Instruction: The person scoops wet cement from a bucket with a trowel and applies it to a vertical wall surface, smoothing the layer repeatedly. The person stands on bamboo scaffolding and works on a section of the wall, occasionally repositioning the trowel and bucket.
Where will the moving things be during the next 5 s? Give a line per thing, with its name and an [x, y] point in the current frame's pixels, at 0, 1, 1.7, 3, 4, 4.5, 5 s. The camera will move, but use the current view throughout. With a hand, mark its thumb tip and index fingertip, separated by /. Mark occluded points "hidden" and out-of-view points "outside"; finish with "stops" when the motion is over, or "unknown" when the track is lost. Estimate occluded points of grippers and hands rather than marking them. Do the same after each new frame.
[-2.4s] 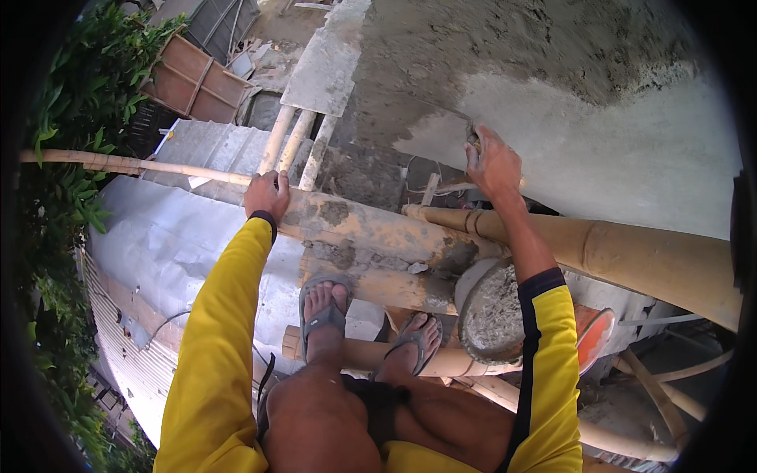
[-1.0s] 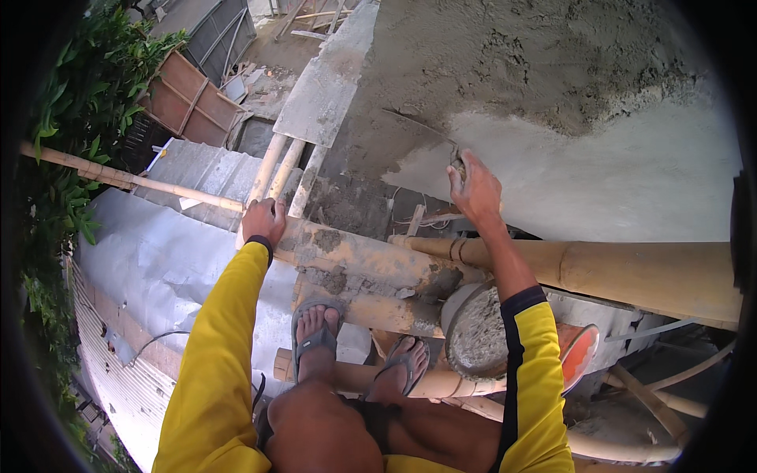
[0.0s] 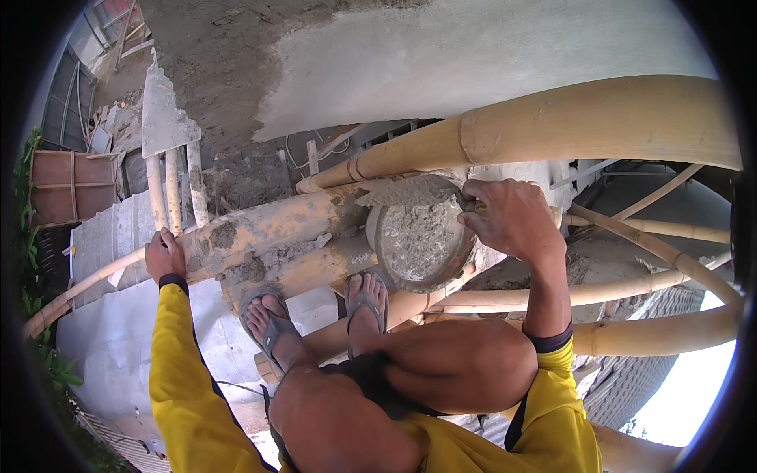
wooden-handled trowel: [423, 190] [450, 204] [460, 240] [441, 222] [433, 253] [454, 246] [460, 265]
right hand: [467, 219]/[476, 199] [479, 222]/[481, 223] [477, 256]/[487, 252] [464, 254]/[466, 239] [450, 284]/[453, 280] [475, 277]/[484, 267] [476, 293]/[481, 297]

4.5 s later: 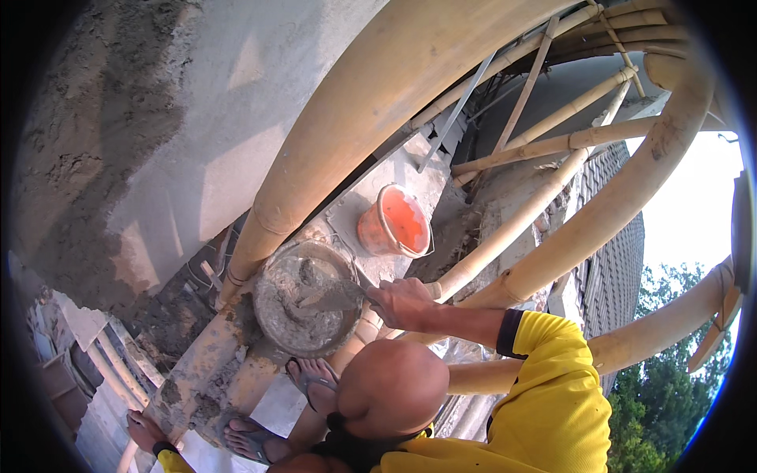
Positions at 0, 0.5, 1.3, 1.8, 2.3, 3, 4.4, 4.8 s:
wooden-handled trowel: [339, 294] [359, 304] [343, 304] [335, 292] [299, 274] [319, 268] [315, 290] [318, 287]
right hand: [374, 307]/[377, 293] [384, 318]/[394, 318] [367, 327]/[374, 324] [366, 312]/[371, 303] [330, 296]/[336, 284] [365, 286]/[365, 280] [342, 291]/[338, 278] [344, 290]/[341, 277]

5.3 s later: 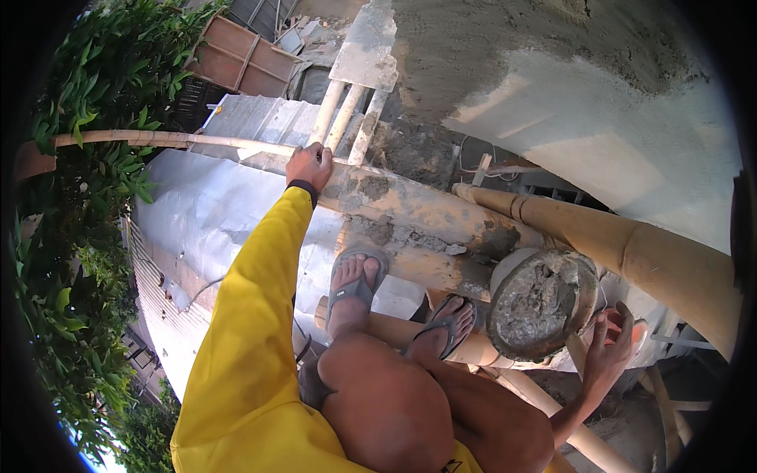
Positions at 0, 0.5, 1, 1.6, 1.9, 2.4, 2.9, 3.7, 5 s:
small orange bucket: [632, 337] [632, 337] [632, 337] [632, 337] [632, 337] [632, 337] [611, 344] stops
right hand: [610, 316]/[623, 308] [708, 369]/[718, 316] unknown

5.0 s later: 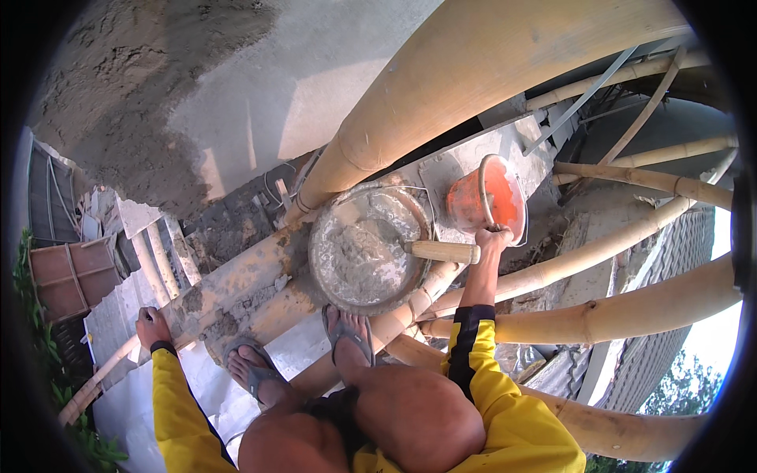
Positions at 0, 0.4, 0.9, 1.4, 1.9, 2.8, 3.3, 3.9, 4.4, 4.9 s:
wooden-handled trowel: [403, 245] [403, 245] [398, 244] [414, 205] [379, 287] [383, 276] [398, 254] [387, 274] [403, 222] [375, 243]
small orange bucket: [486, 200] [487, 199] [468, 202] stops
right hand: [500, 224]/[501, 224] [487, 216]/[481, 217] [420, 262]/[431, 243] [468, 242]/[474, 226] [397, 294]/[408, 299] [400, 290]/[407, 273] [444, 271]/[455, 268] [405, 288]/[413, 269] [454, 243]/[463, 233] [449, 266]/[436, 247]

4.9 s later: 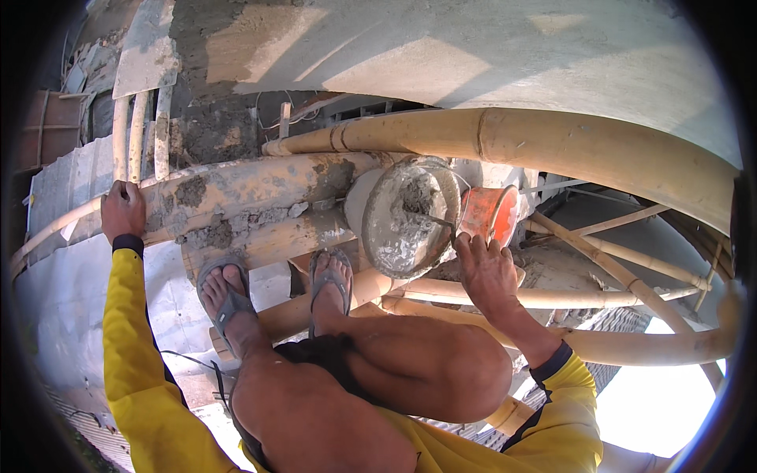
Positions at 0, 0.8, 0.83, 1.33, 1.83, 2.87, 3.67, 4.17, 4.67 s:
wooden-handled trowel: [426, 213] [446, 247] [446, 249] [421, 260] [471, 220] [466, 215] [453, 210] [422, 249] [436, 216]
right hand: [470, 259]/[467, 240] [473, 255]/[479, 251] [472, 257]/[478, 254] [429, 273]/[429, 292] [483, 250]/[494, 245] [478, 247]/[489, 246] [465, 242]/[475, 245] [452, 268]/[460, 265] [447, 241]/[453, 225]

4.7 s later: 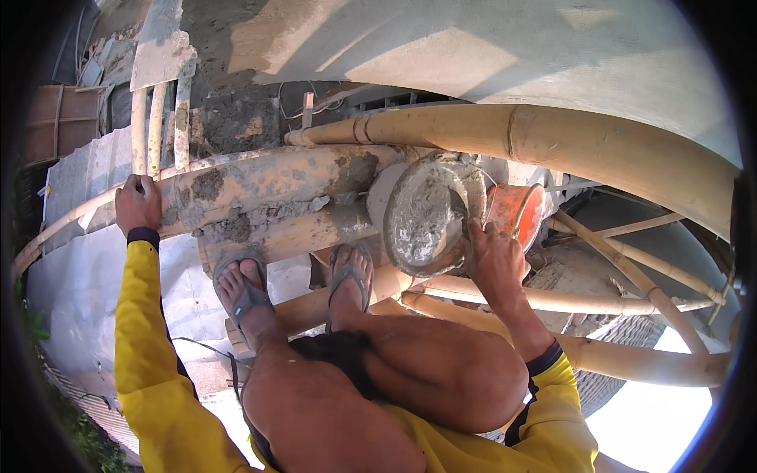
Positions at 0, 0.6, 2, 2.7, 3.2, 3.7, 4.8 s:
wooden-handled trowel: [460, 214] [460, 201] [471, 221] [450, 205] [469, 201] [481, 193] [452, 212]
right hand: [471, 241]/[478, 224] [510, 196]/[510, 195] [547, 224]/[539, 237] [527, 203]/[519, 214] [546, 193]/[542, 202] [560, 203]/[556, 214] [522, 214]/[519, 221]

